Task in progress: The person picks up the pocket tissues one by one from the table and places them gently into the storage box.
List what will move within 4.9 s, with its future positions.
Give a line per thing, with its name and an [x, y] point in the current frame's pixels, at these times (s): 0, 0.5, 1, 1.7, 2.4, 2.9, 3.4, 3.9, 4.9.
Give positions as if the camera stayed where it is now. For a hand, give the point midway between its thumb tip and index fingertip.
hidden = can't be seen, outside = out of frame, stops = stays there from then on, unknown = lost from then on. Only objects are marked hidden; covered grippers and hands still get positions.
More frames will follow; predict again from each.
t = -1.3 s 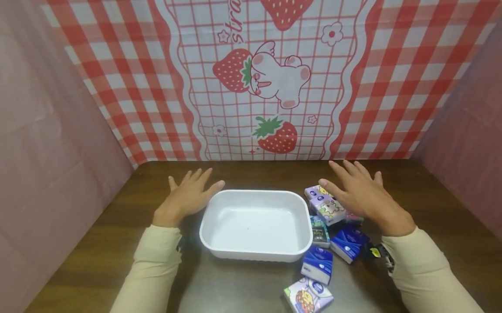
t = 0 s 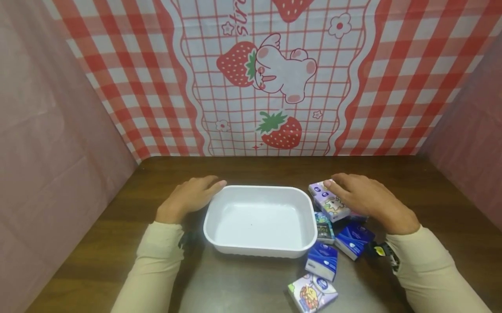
left hand: [227, 181] [227, 182] [226, 184] [225, 188] [225, 193] [223, 195] [225, 196] stops
right hand: [332, 181] [332, 182] [330, 186] [328, 188] [327, 191] [326, 194] [327, 196] stops

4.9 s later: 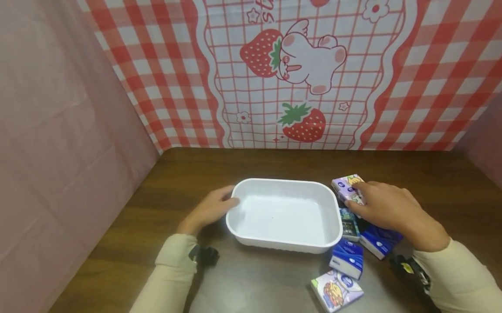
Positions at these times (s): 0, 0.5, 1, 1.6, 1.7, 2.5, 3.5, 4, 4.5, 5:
purple tissue pack with white cartoon character: [354, 199] [355, 198] [354, 195] [353, 192] [353, 191] [349, 188] [336, 185] [322, 188] [313, 193] [308, 198]
right hand: [353, 196] [353, 194] [353, 191] [352, 188] [352, 188] [348, 182] [335, 182] [320, 184] [311, 190] [306, 194]

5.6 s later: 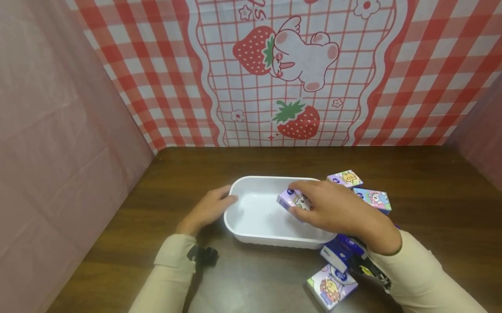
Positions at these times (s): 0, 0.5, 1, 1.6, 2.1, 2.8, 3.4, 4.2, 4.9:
purple tissue pack with white cartoon character: [295, 201] [290, 208] [280, 212] [269, 219] [267, 219] [263, 221] [262, 222] [265, 224] [266, 224]
right hand: [293, 197] [289, 204] [279, 210] [268, 220] [265, 219] [260, 220] [260, 221] [262, 220] [269, 217]

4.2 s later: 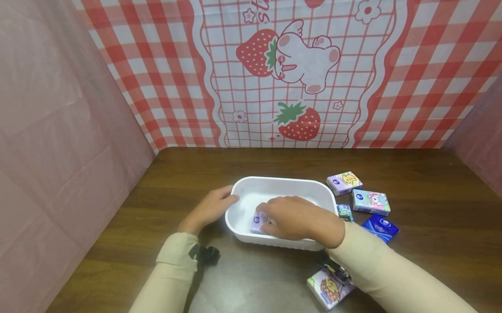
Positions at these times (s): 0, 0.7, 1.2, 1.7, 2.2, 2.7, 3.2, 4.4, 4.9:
right hand: [263, 220] [271, 216] [278, 214] [289, 215] [299, 214] [310, 211] [318, 204] [338, 195] [344, 193]

